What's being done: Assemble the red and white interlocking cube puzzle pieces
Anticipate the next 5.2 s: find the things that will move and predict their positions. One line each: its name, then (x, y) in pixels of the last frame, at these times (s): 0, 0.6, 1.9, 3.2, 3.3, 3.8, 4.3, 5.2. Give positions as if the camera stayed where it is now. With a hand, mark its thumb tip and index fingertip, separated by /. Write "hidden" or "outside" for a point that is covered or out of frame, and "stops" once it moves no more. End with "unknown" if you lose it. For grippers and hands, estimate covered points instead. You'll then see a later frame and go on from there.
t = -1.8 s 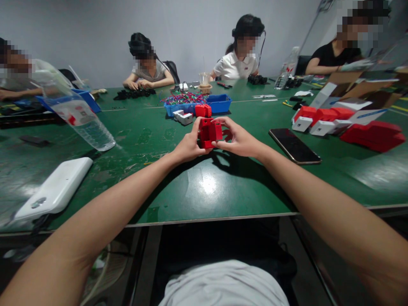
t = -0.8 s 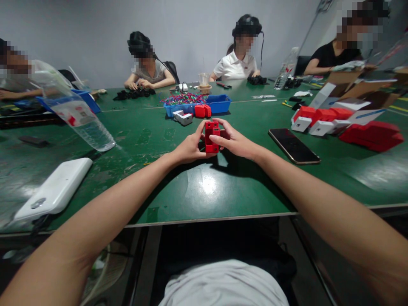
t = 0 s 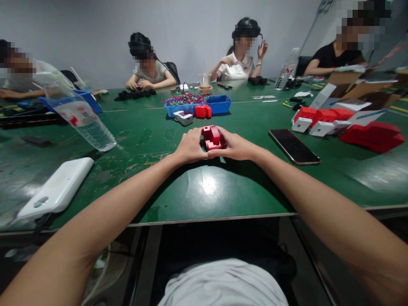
red interlocking puzzle assembly: (212, 139) (201, 136) (206, 146) (203, 146) (202, 143) (207, 140) stops
flat red puzzle piece: (200, 111) (200, 111) hidden (199, 129) (202, 130) (218, 137) (224, 146) (223, 136)
left hand: (214, 154)/(207, 131) (207, 150)/(198, 134) (207, 163)/(207, 140) (203, 163)/(205, 140) (203, 163)/(205, 140) (210, 158)/(207, 132) (210, 154)/(204, 127) (209, 156)/(206, 128)
right hand: (209, 155)/(207, 129) (215, 136)/(211, 130) (199, 120)/(189, 113) (204, 131)/(198, 133) (206, 133)/(200, 135) (217, 143)/(213, 133) (224, 153)/(224, 146) (220, 145)/(221, 135)

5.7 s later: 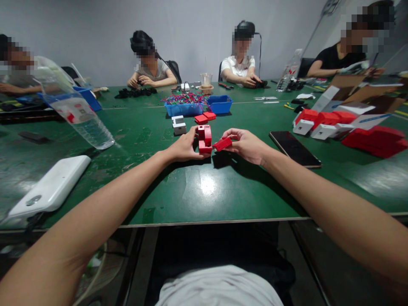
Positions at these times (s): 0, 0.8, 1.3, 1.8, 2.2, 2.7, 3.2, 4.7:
flat red puzzle piece: (223, 144) (225, 137) (226, 138) (224, 136) (225, 136) (225, 134) (223, 137) (224, 139)
right hand: (222, 149)/(225, 139) (226, 148)/(222, 135) (225, 148)/(219, 135) (222, 145)/(220, 132) (226, 144)/(224, 132) (229, 143)/(225, 129) (230, 144)/(224, 130) (222, 139)/(225, 129)

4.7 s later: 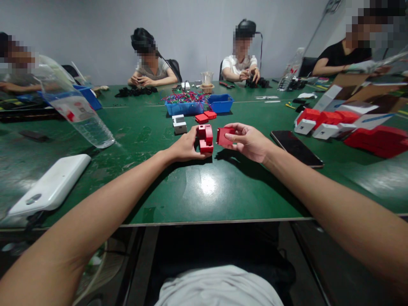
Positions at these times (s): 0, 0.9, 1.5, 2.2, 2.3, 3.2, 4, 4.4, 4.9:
right hand: (223, 138)/(226, 128) (228, 145)/(228, 131) (230, 146)/(229, 130) (225, 147)/(221, 133) (224, 147)/(221, 134) (220, 147)/(220, 142) (224, 150)/(221, 138) (218, 141)/(220, 135) (219, 149)/(222, 135)

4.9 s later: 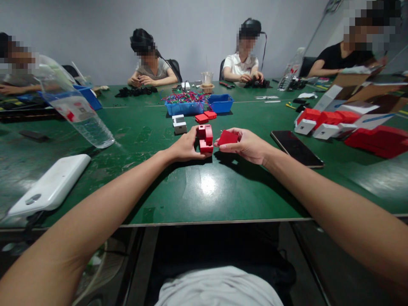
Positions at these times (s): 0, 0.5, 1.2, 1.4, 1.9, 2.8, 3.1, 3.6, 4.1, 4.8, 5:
right hand: (219, 149)/(222, 135) (217, 142)/(222, 135) (226, 130)/(225, 135) (220, 139)/(222, 133) (221, 145)/(221, 135) (221, 139)/(217, 130) (221, 146)/(218, 137) (223, 152)/(218, 140) (220, 151)/(216, 142) (216, 146)/(218, 143) (218, 147)/(218, 141)

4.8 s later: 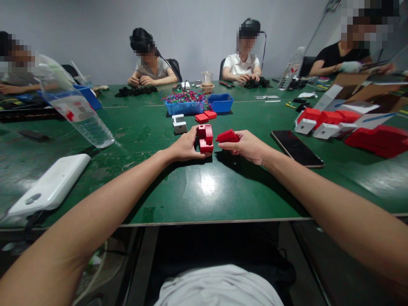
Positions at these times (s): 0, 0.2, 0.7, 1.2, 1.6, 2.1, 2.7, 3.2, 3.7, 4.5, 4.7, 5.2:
right hand: (217, 146)/(218, 143) (218, 146)/(218, 141) (221, 147)/(219, 128) (220, 148)/(221, 131) (218, 144)/(221, 134) (219, 129)/(221, 136) (230, 125)/(224, 134) (232, 126)/(229, 133) (233, 128)/(228, 133) (222, 148)/(225, 138) (224, 151)/(228, 138) (225, 152)/(227, 138)

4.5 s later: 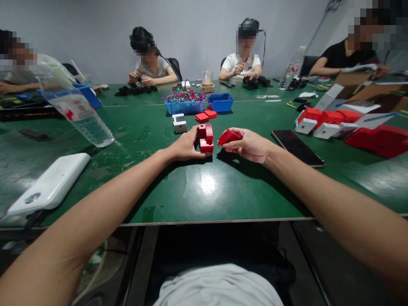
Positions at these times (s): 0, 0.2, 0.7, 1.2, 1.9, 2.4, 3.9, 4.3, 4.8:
right hand: (222, 148)/(226, 137) (225, 150)/(228, 137) (225, 152)/(227, 137) (229, 150)/(227, 135) (220, 143)/(222, 136) (219, 145)/(224, 139) (218, 150)/(217, 144) (219, 149)/(220, 143) (217, 145)/(219, 140)

